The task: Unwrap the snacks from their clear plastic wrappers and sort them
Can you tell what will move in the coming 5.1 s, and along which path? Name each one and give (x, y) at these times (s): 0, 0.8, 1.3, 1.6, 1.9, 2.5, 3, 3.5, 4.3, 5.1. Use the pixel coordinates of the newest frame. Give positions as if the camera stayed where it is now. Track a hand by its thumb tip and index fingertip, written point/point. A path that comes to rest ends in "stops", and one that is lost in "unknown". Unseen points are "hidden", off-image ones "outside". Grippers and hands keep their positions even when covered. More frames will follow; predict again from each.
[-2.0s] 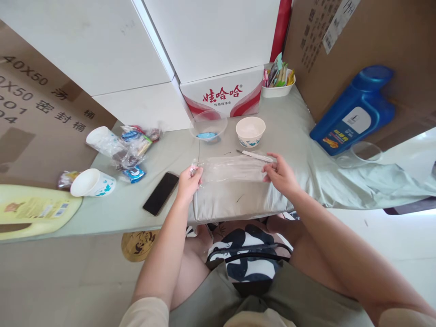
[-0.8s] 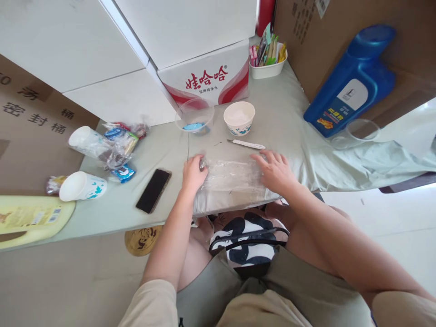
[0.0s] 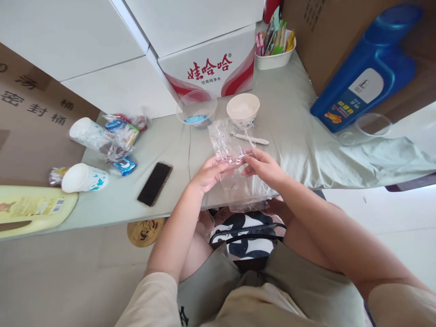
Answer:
clear plastic wrapper: (235, 163) (235, 174) (235, 166) (233, 163) (233, 162) (236, 159) (232, 154) (247, 85) hidden hidden
left hand: (229, 159)/(232, 157) (220, 157)/(217, 163) (225, 165)/(222, 148) (228, 162)/(227, 154) (225, 160)/(223, 155) (221, 162)/(217, 154) (237, 159)/(234, 154) (236, 99)/(241, 92) (251, 112)/(259, 105) (131, 163)/(120, 150)
right hand: (242, 158)/(240, 157) (252, 157)/(245, 153) (243, 159)/(247, 140) (239, 162)/(242, 162) (242, 157)/(243, 156) (245, 160)/(249, 151) (234, 156)/(234, 157) (237, 150)/(232, 155) (236, 151)/(229, 155) (222, 170)/(225, 173)

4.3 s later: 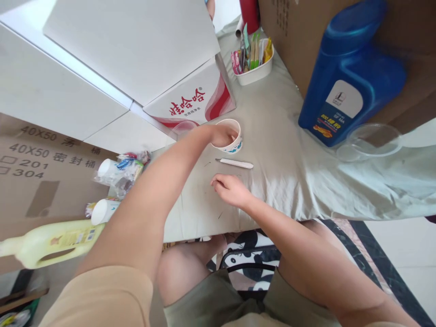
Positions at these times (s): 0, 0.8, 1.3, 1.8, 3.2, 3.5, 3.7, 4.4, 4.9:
clear plastic wrapper: (121, 185) (124, 185) (126, 185) (90, 185) (197, 191) (194, 188) (189, 185) (192, 182) (169, 180)
dark brown snack packet: (121, 188) (124, 187) (126, 187) (99, 195) (193, 189) (192, 185) (188, 184) (185, 181) (166, 180)
white utility knife: (235, 163) (235, 163) (235, 163) (235, 163) (235, 163) (235, 163) (235, 163) (216, 172) (216, 173)
left hand: (228, 140)/(234, 133) (137, 197)/(128, 187) (132, 187)/(124, 187) (122, 193)/(113, 195) (204, 189)/(204, 183) (194, 186)/(199, 181) (198, 190)/(196, 177) (199, 186)/(190, 179) (179, 182)/(167, 177)
right hand: (215, 185)/(209, 189) (205, 204)/(210, 206) (205, 205)/(210, 207) (205, 205)/(209, 206) (206, 193)/(204, 195) (211, 195)/(202, 191) (210, 197)/(200, 192) (223, 183)/(225, 182) (225, 182)/(227, 181)

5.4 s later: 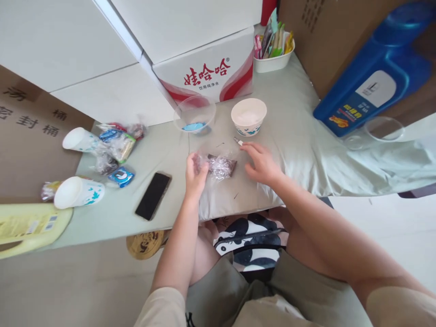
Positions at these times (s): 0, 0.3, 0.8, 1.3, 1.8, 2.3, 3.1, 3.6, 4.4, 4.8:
clear plastic wrapper: (213, 165) (212, 170) (224, 171) (223, 184) (215, 187) (216, 179) (198, 163) (202, 168) (218, 182) (227, 179)
dark brown snack packet: (221, 165) (219, 170) (227, 168) (225, 172) (226, 176) (230, 154) (210, 120) (208, 115) stops
white utility knife: (242, 144) (247, 152) stops
left hand: (209, 163)/(199, 155) (202, 164)/(196, 156) (213, 174)/(214, 170) (215, 187)/(214, 181) (208, 169)/(212, 174) (195, 166)/(199, 172) (201, 166)/(205, 171) (209, 172)/(211, 174) (181, 159)/(184, 161) (209, 189)/(214, 187)
right hand: (248, 163)/(236, 149) (237, 168)/(224, 163) (245, 170)/(237, 160) (240, 174)/(232, 171) (229, 183)/(220, 173) (220, 161)/(219, 151) (197, 118)/(203, 109) (197, 156)/(175, 147) (258, 192)/(253, 193) (254, 189)/(251, 188)

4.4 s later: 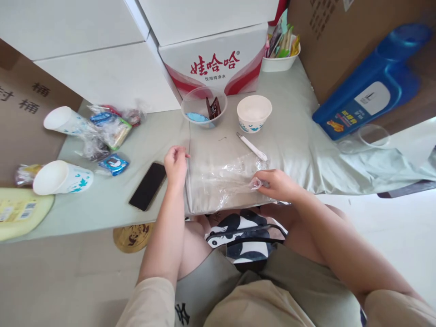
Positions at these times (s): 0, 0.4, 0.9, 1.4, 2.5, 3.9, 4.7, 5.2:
clear plastic wrapper: (221, 174) (230, 172) (231, 170) (233, 167) (240, 172) (233, 177) (235, 176) (233, 168)
left hand: (185, 149)/(188, 152) (211, 181)/(216, 180) (209, 189)/(214, 186) (201, 176)/(203, 178) (211, 169)/(209, 164) (226, 171)/(226, 164) (225, 176)/(217, 166) (223, 166)/(223, 162)
right hand: (259, 186)/(254, 187) (257, 183)/(253, 183) (256, 178)/(256, 178) (265, 165)/(258, 167) (273, 164)/(275, 147) (241, 164)/(238, 160) (248, 162)/(250, 145) (241, 167)/(241, 164)

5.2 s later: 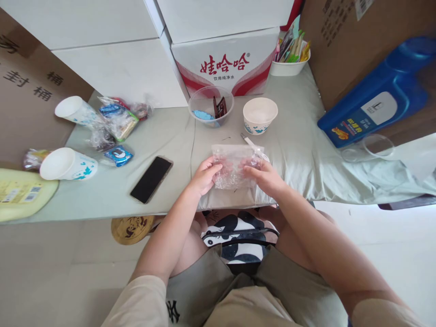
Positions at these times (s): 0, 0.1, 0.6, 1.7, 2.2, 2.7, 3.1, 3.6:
clear plastic wrapper: (235, 166) (235, 165) (237, 171) (259, 150) (268, 111) (264, 114) stops
white utility knife: (252, 144) (252, 144) (252, 144) (252, 144) (257, 137) (260, 137) (251, 142) (245, 144)
blue snack packet: (119, 155) (119, 155) (119, 155) (119, 155) (119, 155) (119, 155) (119, 155) (110, 149)
clear plastic wrapper: (115, 157) (115, 157) (115, 157) (115, 157) (115, 157) (115, 157) (115, 157) (109, 151)
left hand: (225, 164)/(225, 160) (226, 162)/(226, 159) (223, 168)/(219, 169) (263, 146)/(249, 143) (257, 120)/(264, 114) (253, 89)/(260, 91) (125, 129)/(125, 121) (122, 153)/(119, 145)
right hand: (243, 166)/(243, 163) (241, 165)/(243, 166) (254, 163)/(253, 167) (260, 145)/(260, 139) (267, 139)/(264, 138) (269, 138)/(266, 138) (255, 152)/(255, 148) (241, 162)/(242, 159)

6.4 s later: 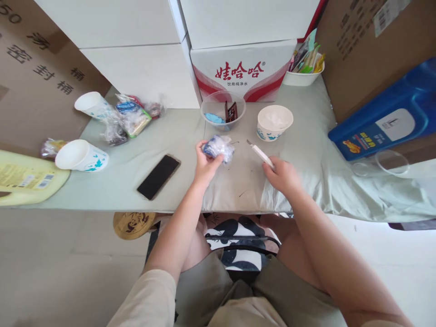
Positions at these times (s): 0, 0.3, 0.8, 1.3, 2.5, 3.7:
white utility knife: (262, 155) (268, 155) (272, 159) stops
blue snack packet: (215, 149) (231, 170) (227, 175) (237, 175) (238, 178) (248, 117)
clear plastic wrapper: (221, 148) (228, 168) (220, 169) (220, 171) (232, 204) (228, 179)
left hand: (224, 154)/(209, 143) (225, 161)/(221, 159) (208, 155)/(210, 161) (206, 163)/(205, 161) (225, 192)/(223, 192) (208, 156)/(214, 161)
right hand: (263, 165)/(264, 171) (274, 163)/(273, 158) (239, 176)/(233, 163) (251, 173)/(248, 174) (255, 193)/(249, 188) (244, 118)/(252, 111)

